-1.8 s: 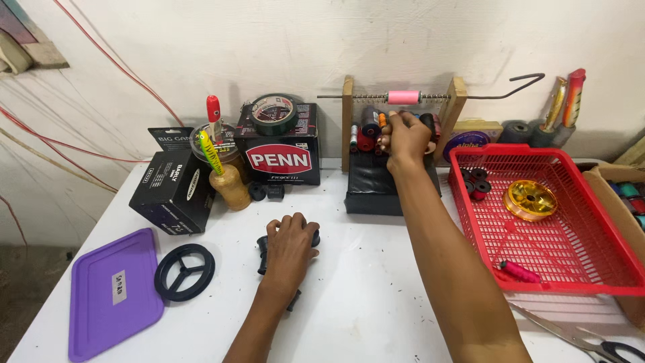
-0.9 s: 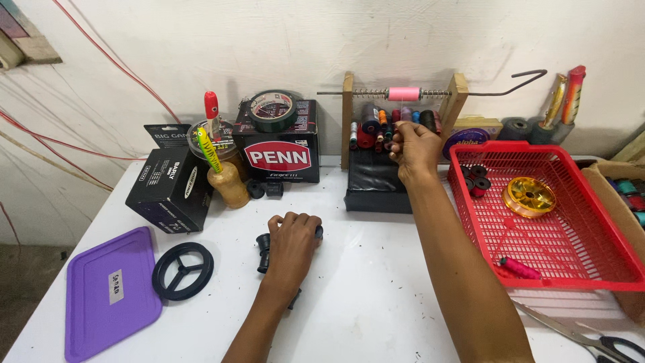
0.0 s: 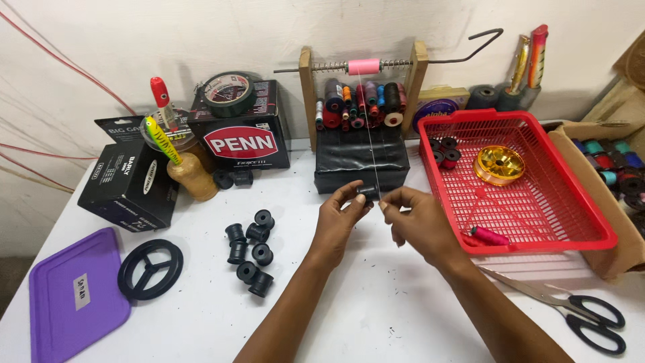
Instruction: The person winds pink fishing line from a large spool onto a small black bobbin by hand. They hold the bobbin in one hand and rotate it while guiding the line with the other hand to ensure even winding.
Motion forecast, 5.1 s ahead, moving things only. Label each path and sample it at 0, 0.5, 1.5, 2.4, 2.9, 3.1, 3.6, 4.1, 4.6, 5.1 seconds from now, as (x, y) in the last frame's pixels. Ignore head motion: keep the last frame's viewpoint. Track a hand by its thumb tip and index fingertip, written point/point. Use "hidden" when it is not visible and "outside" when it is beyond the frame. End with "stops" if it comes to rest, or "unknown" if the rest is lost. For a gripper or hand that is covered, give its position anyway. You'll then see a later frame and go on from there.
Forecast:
small black bobbin: (368, 193) (368, 197) (370, 201) (361, 193) (354, 189) (360, 194) (356, 196) (345, 183) (351, 185) (354, 195)
strand of pink fishing line: (370, 139) (356, 142) (357, 143) (345, 142) (339, 137) (342, 138) (345, 132) (352, 131) (364, 124) (354, 128)
left hand: (364, 196)/(361, 182) (364, 200)/(360, 185) (376, 205)/(371, 193) (363, 198)/(360, 185) (355, 194)/(353, 182) (360, 198)/(355, 187) (355, 201)/(347, 183) (342, 189)/(338, 176) (345, 194)/(340, 177) (351, 197)/(348, 181)
right hand: (383, 207)/(380, 204) (376, 220)/(374, 218) (381, 205)/(375, 186) (401, 197)/(390, 177) (382, 188)/(373, 171) (386, 183)/(369, 150) (357, 183)/(336, 167) (360, 180)/(350, 176) (370, 181)/(373, 180) (366, 176)/(360, 184)

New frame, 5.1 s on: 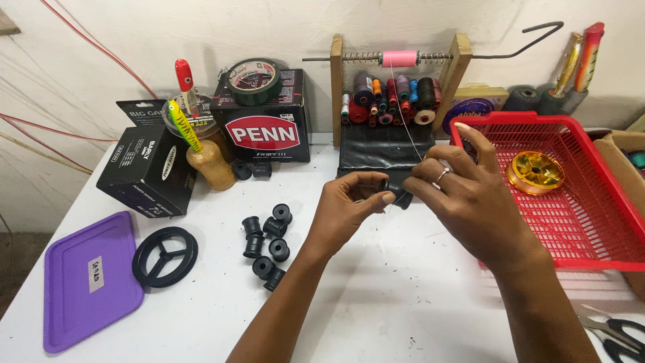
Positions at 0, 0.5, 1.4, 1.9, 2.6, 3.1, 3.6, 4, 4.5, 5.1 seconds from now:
small black bobbin: (397, 195) (402, 198) (408, 204) (407, 203) (380, 174) (374, 171) (383, 176) (395, 186) (395, 184) (395, 179)
strand of pink fishing line: (405, 123) (398, 123) (404, 122) (402, 122) (397, 122) (398, 123) (396, 120) (391, 106) (393, 118) (389, 125)
left hand: (392, 196)/(390, 180) (398, 205)/(394, 185) (409, 211)/(405, 192) (403, 209)/(400, 189) (376, 173)/(375, 164) (363, 171)/(366, 169) (379, 183)/(372, 169) (395, 195)/(388, 175) (393, 191)/(383, 172) (399, 190)/(384, 166)
right hand: (415, 176)/(408, 184) (417, 169)/(406, 180) (417, 181)/(404, 186) (413, 182)/(402, 179) (388, 187)/(385, 179) (392, 190)/(386, 187) (396, 179)/(391, 189) (392, 173)/(387, 168) (396, 168)/(393, 165) (397, 195)/(403, 169)

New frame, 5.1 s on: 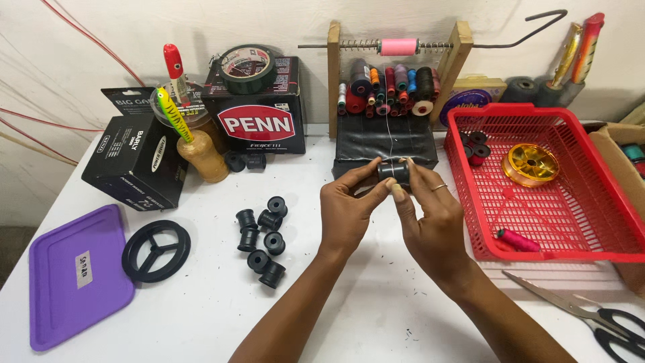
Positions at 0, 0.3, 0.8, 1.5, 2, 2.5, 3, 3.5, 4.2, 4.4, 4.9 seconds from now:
small black bobbin: (394, 171) (394, 176) (401, 169) (405, 180) (397, 194) (400, 194) (403, 195) (405, 189) (403, 182) stops
strand of pink fishing line: (388, 116) (388, 119) (392, 115) (397, 117) (411, 98) (416, 101) (415, 101) (411, 105) (411, 104) (410, 103) (423, 114)
left hand: (397, 182)/(383, 158) (396, 187)/(381, 163) (389, 176)/(384, 156) (394, 178)/(396, 162) (392, 182)/(390, 180) (395, 184)/(393, 180) (396, 190)/(396, 179) (399, 197)/(397, 169) (399, 196)/(393, 158) (399, 188)/(392, 165) (396, 181)/(391, 164)
right hand: (396, 187)/(402, 161) (394, 194)/(407, 164) (420, 171)/(415, 153) (439, 156)/(421, 130) (414, 176)/(411, 172) (408, 174)/(409, 175) (407, 177)/(408, 176) (415, 176)/(413, 179) (411, 176)/(410, 175) (410, 172)/(409, 172) (446, 158)/(429, 129)

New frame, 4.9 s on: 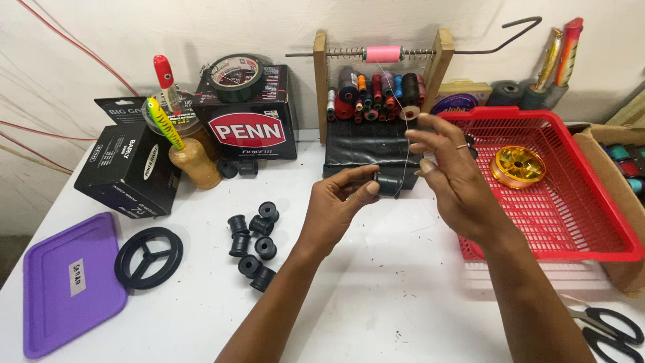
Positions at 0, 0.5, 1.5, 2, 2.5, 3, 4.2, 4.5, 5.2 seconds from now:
small black bobbin: (388, 185) (392, 191) (400, 193) (397, 192) (393, 201) (396, 198) (401, 185) (400, 187) (396, 183)
strand of pink fishing line: (403, 119) (397, 117) (391, 114) stops
left hand: (380, 185)/(376, 168) (384, 188)/(380, 179) (391, 208)/(383, 174) (390, 208)/(384, 179) (376, 179)/(413, 184) (384, 175)/(408, 192) (402, 190)/(395, 173) (397, 203)/(391, 167) (399, 201)/(385, 169)
right hand: (426, 162)/(409, 134) (392, 180)/(391, 174) (396, 167)/(394, 165) (397, 164)/(395, 165) (395, 166)/(392, 170) (395, 164)/(391, 167) (403, 158)/(400, 162) (398, 161)/(394, 166) (397, 162)/(397, 162)

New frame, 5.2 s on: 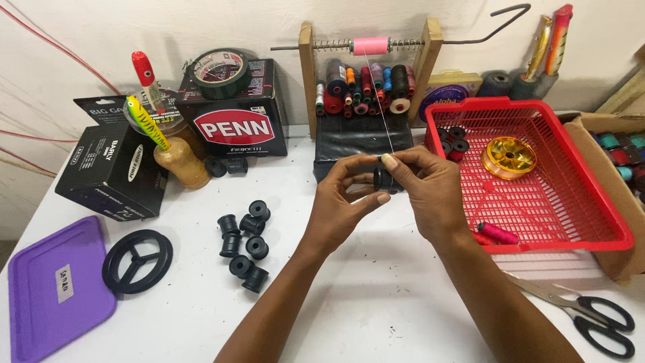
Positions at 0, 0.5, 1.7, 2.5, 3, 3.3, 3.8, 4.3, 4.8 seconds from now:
left hand: (389, 196)/(375, 164) (385, 193)/(378, 170) (392, 199)/(369, 158) (387, 193)/(371, 164) (389, 208)/(372, 176) (385, 199)/(371, 175) (386, 202)/(373, 181) (389, 207)/(371, 169) (384, 196)/(374, 171)

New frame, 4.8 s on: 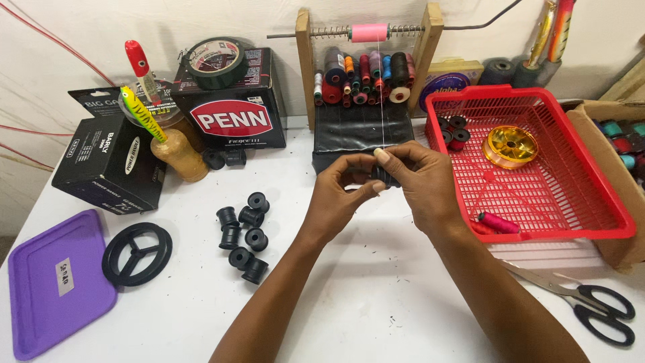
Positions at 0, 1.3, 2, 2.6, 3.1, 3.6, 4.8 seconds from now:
small black bobbin: (385, 175) (390, 176) (391, 177) (392, 179) (394, 175) (396, 185) (389, 198)
left hand: (384, 186)/(373, 161) (389, 193)/(379, 162) (390, 187)/(379, 166) (392, 193)/(382, 166) (390, 185)/(380, 162) (394, 194)/(385, 177) (393, 214)/(386, 208)

